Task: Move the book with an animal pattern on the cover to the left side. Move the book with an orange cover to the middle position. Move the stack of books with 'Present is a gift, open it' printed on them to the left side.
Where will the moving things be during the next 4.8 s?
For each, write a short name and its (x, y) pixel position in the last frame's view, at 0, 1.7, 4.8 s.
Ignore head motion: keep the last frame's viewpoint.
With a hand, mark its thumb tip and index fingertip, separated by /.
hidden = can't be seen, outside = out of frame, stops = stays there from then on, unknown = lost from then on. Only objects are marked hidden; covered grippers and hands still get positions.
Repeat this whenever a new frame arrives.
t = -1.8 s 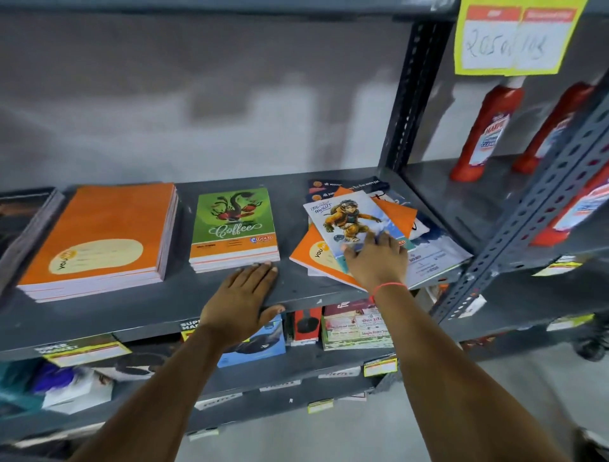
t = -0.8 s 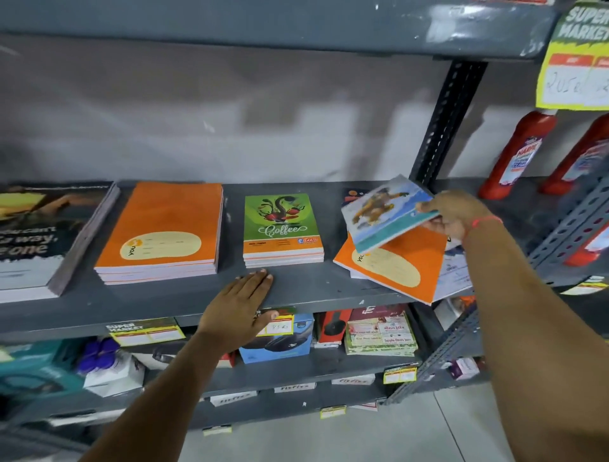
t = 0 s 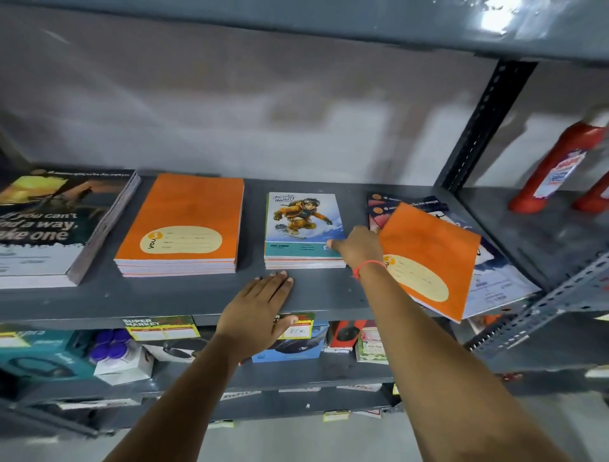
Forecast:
orange notebook with oval label: (424, 259) (274, 199) (200, 219)
'Present is a gift' book: (495, 274) (495, 274) (7, 209)
left hand: (296, 302)/(284, 296) (214, 222)/(219, 202) outside
right hand: (328, 237)/(343, 241) (309, 227)/(317, 219) (88, 234)/(77, 236)

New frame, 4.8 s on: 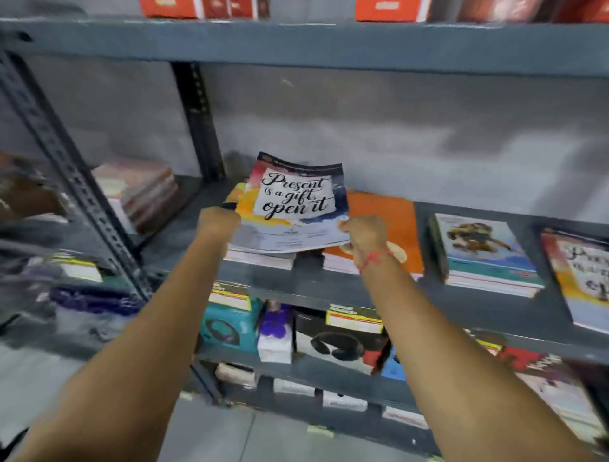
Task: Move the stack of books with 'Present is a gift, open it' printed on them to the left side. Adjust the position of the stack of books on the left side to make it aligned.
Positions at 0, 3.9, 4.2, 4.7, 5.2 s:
stack of 'Present is a gift' books: (583, 278) (255, 217) stops
left hand: (230, 219)/(236, 217) (199, 234)/(203, 231) (193, 234)/(193, 229) (193, 234)/(196, 225) (199, 248)/(196, 229)
right hand: (337, 229)/(345, 230) (283, 247)/(290, 245) (299, 241)/(313, 239) (286, 235)/(304, 229) (266, 265)/(284, 230)

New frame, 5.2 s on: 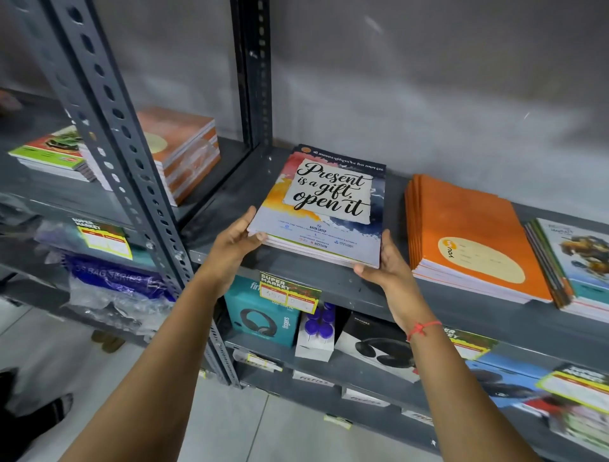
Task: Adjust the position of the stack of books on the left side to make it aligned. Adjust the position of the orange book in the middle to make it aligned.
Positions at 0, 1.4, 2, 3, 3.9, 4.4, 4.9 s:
orange notebook with oval label: (476, 235) (476, 235) (476, 235) (485, 233) stops
left hand: (264, 235)/(255, 209) (263, 230)/(257, 208) (261, 229)/(257, 210) (433, 254)/(421, 243) (445, 262)/(428, 244) (437, 257)/(420, 244) (435, 267)/(420, 247)
right hand: (350, 266)/(370, 223) (361, 255)/(380, 232) (361, 254)/(380, 232) (536, 275)/(541, 256) (531, 286)/(536, 260) (537, 286)/(536, 263) (533, 293)/(535, 267)

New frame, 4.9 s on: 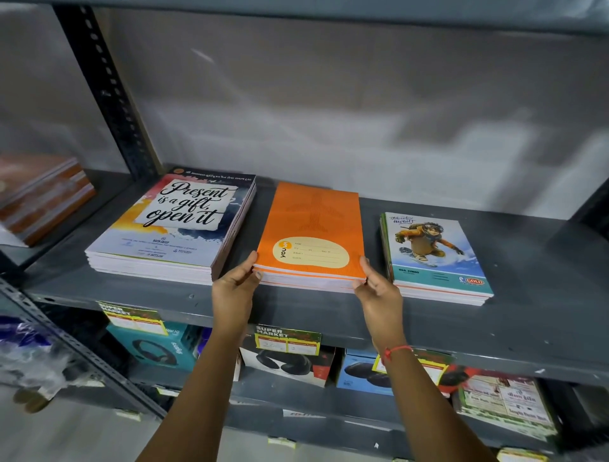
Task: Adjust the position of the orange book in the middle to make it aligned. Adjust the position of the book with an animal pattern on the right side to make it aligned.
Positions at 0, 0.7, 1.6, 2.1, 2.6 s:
small book with snowboarding animal cover: (434, 251) (434, 251) (422, 252) stops
left hand: (261, 272)/(254, 254) (255, 271)/(247, 254) (403, 283)/(390, 255) (402, 284)/(391, 263) (397, 284)/(387, 266)
right hand: (353, 282)/(360, 258) (361, 284)/(367, 259) (478, 298)/(485, 265) (480, 294)/(484, 270) (482, 293)/(482, 272)

